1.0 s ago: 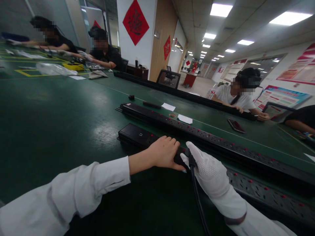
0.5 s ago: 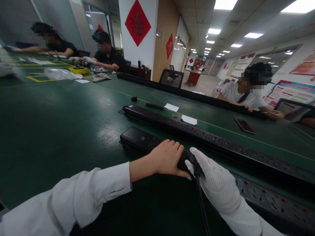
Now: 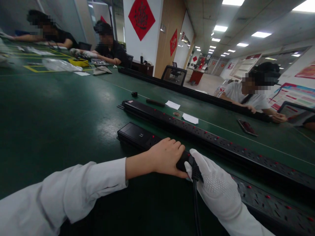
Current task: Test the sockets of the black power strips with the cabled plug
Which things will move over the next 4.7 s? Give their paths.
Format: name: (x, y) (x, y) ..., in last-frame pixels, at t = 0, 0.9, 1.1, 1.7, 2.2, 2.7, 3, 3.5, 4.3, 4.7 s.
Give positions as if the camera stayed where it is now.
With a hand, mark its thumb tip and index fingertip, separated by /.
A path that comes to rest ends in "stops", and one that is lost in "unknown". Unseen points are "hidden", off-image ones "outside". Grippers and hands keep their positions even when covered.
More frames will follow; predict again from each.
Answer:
black cabled plug: (195, 169) (194, 169) (195, 169) (194, 169) (215, 181) (224, 187) stops
long black power strip: (239, 189) (238, 188) (239, 188) (242, 188) (249, 194) (255, 197) (252, 194) (254, 196) stops
left hand: (190, 178)/(181, 152) (190, 178)/(180, 153) (189, 178)/(180, 152) (188, 177)/(181, 151) (189, 180)/(190, 151) (192, 183)/(193, 153) stops
right hand: (190, 167)/(192, 151) (202, 175)/(192, 153) (199, 173)/(192, 154) (186, 156)/(191, 158) (202, 167)/(204, 163) (209, 171)/(211, 165) stops

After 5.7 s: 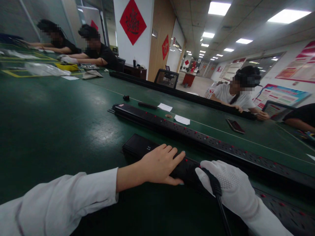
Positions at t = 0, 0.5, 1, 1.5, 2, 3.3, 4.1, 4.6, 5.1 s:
black cabled plug: (214, 184) (214, 183) (214, 183) (214, 183) (214, 183) (215, 183) (245, 159) (215, 159) (201, 163)
long black power strip: (241, 191) (241, 191) (242, 191) (242, 192) (241, 192) (242, 193) (225, 188) stops
right hand: (200, 171)/(202, 164) (201, 172)/(203, 164) (200, 172)/(203, 165) (200, 172)/(203, 164) (200, 172)/(203, 165) (201, 172)/(204, 165) (243, 150)/(231, 150) (199, 151)/(198, 148) (189, 157)/(190, 155)

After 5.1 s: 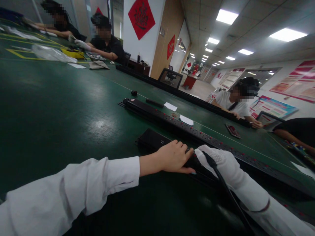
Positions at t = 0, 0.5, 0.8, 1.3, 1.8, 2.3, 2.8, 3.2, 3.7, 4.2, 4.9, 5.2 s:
black cabled plug: (209, 159) (210, 158) (209, 159) (210, 162) (203, 168) stops
long black power strip: (227, 181) (227, 180) (227, 181) (227, 181) (232, 182) (238, 182) stops
right hand: (199, 153)/(198, 152) (199, 153)/(199, 154) (197, 153)/(200, 154) (197, 156)/(198, 155) (194, 162)/(195, 155) stops

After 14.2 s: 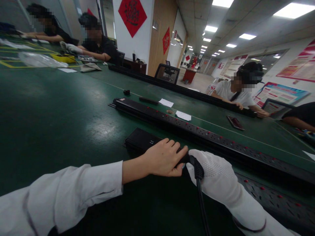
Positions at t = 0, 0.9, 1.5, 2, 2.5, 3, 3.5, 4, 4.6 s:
black cabled plug: (198, 168) (198, 168) (205, 166) (201, 155) (189, 152) (190, 152) (189, 155) (188, 157) (187, 158)
long black power strip: (239, 183) (239, 183) (244, 187) (240, 187) (229, 184) (228, 183) stops
left hand: (184, 165)/(186, 148) (185, 166)/(187, 148) (187, 166)/(185, 143) (187, 170)/(174, 146) stops
right hand: (190, 164)/(191, 154) (190, 163)/(191, 154) (194, 158)/(194, 154) (192, 148)/(192, 145) (180, 149)/(185, 147) (180, 150)/(185, 148) (181, 150)/(186, 149) stops

